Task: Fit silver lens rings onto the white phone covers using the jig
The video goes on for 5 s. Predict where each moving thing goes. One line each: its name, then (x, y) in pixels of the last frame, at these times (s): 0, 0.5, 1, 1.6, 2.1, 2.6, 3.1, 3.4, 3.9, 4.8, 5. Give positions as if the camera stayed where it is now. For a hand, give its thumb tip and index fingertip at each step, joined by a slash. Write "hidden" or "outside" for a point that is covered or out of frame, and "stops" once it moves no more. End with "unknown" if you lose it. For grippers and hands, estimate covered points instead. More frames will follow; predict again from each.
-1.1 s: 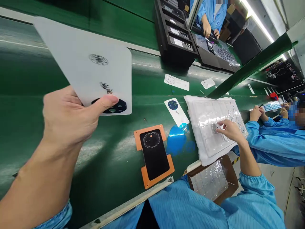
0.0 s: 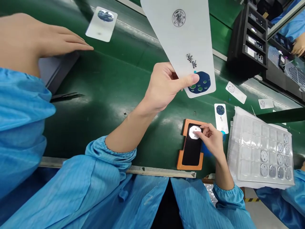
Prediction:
white phone cover: (186, 39) (212, 93) (220, 110) (199, 83) (201, 145) (199, 147) (196, 146) (194, 146) (194, 146) (222, 149) (223, 148)
blue protective film: hidden hidden hidden (229, 129) (223, 139) hidden hidden hidden hidden hidden hidden
left hand: (203, 74)/(197, 77) (219, 99)/(218, 110) (220, 116)/(226, 109) (204, 84)/(205, 87) (191, 145)/(208, 137) (189, 144)/(199, 139) (187, 142)/(193, 136) (182, 146)/(193, 136) (183, 150)/(193, 140) (218, 156)/(220, 156) (215, 150)/(216, 152)
right hand: (197, 132)/(200, 130) (220, 112)/(218, 114) (222, 110)/(220, 112) (232, 134)/(231, 135) (223, 145)/(220, 139) (208, 151)/(208, 138) (204, 144)/(197, 135) (201, 147)/(196, 134) (201, 152)/(196, 137) (222, 144)/(213, 140) (223, 145)/(217, 141)

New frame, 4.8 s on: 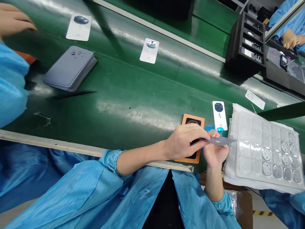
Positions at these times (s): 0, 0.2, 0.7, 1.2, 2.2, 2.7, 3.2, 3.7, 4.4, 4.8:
white phone cover: (217, 141) (218, 139) (222, 143) (231, 72) (227, 83) stops
white phone cover: (220, 116) (220, 116) (220, 116) (220, 116) (219, 109) (204, 68) (193, 73) (182, 65) (185, 67) (198, 83)
silver lens ring: hidden hidden hidden (220, 70) (222, 80) stops
silver lens ring: (267, 154) (267, 154) (267, 154) (267, 154) (268, 156) (268, 157) (274, 154) (194, 128) stops
left hand: (208, 141)/(210, 142) (205, 136)/(207, 138) (199, 134)/(199, 137) (197, 95)/(192, 89) (204, 109)/(202, 110) (208, 91)/(200, 85) (202, 90)/(196, 83) (193, 73)/(193, 74) (194, 76)/(195, 77) (204, 97)/(202, 100)
right hand: (218, 137)/(210, 133) (219, 138)/(212, 134) (204, 139)/(204, 138) (204, 82)/(205, 82) (235, 115)/(232, 112) (261, 158)/(265, 153) (277, 154)/(280, 152) (194, 126)/(199, 135) (191, 132)/(192, 122) (207, 122)/(207, 119)

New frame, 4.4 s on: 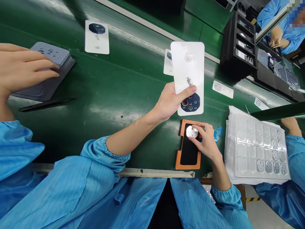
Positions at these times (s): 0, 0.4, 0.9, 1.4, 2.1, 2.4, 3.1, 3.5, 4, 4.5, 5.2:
white phone cover: (189, 78) (201, 92) (209, 115) (213, 119) (202, 146) (199, 147) (193, 149) (193, 150) (193, 148) (196, 151) (254, 145)
silver lens ring: (192, 132) (195, 134) (195, 134) (195, 134) hidden hidden hidden hidden hidden hidden (230, 138)
left hand: (199, 87)/(196, 85) (207, 106)/(204, 108) (211, 118)/(213, 120) (210, 124)/(215, 116) (186, 142)/(196, 137) (183, 144)/(193, 138) (178, 151)/(189, 140) (180, 151)/(190, 141) (179, 152)/(189, 141) (181, 153)/(191, 139) (221, 135)/(213, 134)
right hand: (191, 137)/(192, 127) (209, 129)/(209, 126) (214, 118)/(212, 120) (218, 119)/(215, 120) (212, 145)/(209, 139) (203, 146)/(197, 139) (197, 149)/(192, 135) (198, 149)/(191, 136) (198, 154)/(192, 140) (201, 159)/(192, 151) (222, 138)/(225, 137)

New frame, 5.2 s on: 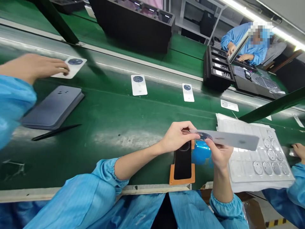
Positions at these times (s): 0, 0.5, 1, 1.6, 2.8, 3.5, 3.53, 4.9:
white phone cover: (224, 139) (208, 99) stops
white phone cover: (188, 93) (188, 93) (189, 91) (193, 112) (166, 96) (161, 103) (163, 104) (184, 113)
silver lens ring: (203, 135) (203, 97) stops
silver lens ring: (258, 168) (258, 168) (258, 168) hidden (185, 143) stops
left hand: (201, 137)/(196, 137) (177, 101)/(175, 98) (164, 92)/(163, 93) (187, 121)/(186, 125) (177, 100)/(178, 100) (186, 116)/(184, 116) (186, 115)/(185, 117) (185, 113)/(189, 113)
right hand: (205, 140)/(208, 139) (196, 100)/(199, 104) (187, 101)/(195, 97) (213, 120)/(211, 118) (190, 150)/(182, 146) (184, 150)/(180, 148) (184, 150)/(180, 148) (211, 131)/(210, 132)

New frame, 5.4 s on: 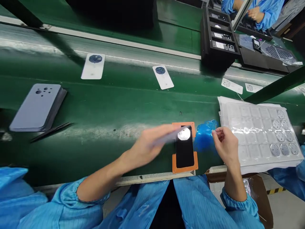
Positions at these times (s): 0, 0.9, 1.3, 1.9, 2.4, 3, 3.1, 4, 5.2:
white phone cover: (167, 136) (186, 150) (187, 149) (186, 147) (214, 133) (225, 135) (225, 135) (216, 82) (216, 82)
white phone cover: (163, 77) (163, 77) (163, 77) (163, 77) (163, 77) (163, 77) (163, 77) (184, 78) hidden
left hand: (170, 137)/(179, 129) (175, 144)/(181, 137) (174, 151)/(182, 138) (176, 155)/(184, 138) (193, 138)/(194, 139) (217, 141)/(220, 143) (214, 140)/(216, 142) (107, 54)/(117, 68) unknown
right hand: (213, 133)/(214, 133) (191, 141)/(183, 133) (192, 147)/(185, 134) (196, 150)/(186, 142) (217, 136)/(216, 135) (223, 141)/(222, 137) (220, 140)/(221, 137) (185, 85)/(194, 84) (274, 152)/(275, 153)

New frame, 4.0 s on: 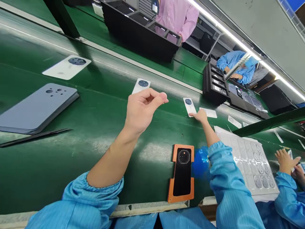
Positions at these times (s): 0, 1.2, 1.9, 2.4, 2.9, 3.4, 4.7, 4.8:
white phone cover: (190, 107) hidden hidden (178, 104) (180, 107) (196, 136) (198, 137) (199, 139)
silver lens ring: (258, 181) (258, 182) (262, 181) (191, 156) (184, 155) (191, 157) stops
right hand: (189, 112)/(196, 113) (258, 184)/(259, 185) (259, 181)/(264, 180) (195, 165)/(189, 162) (188, 163)/(183, 161) (201, 139)/(200, 140) stops

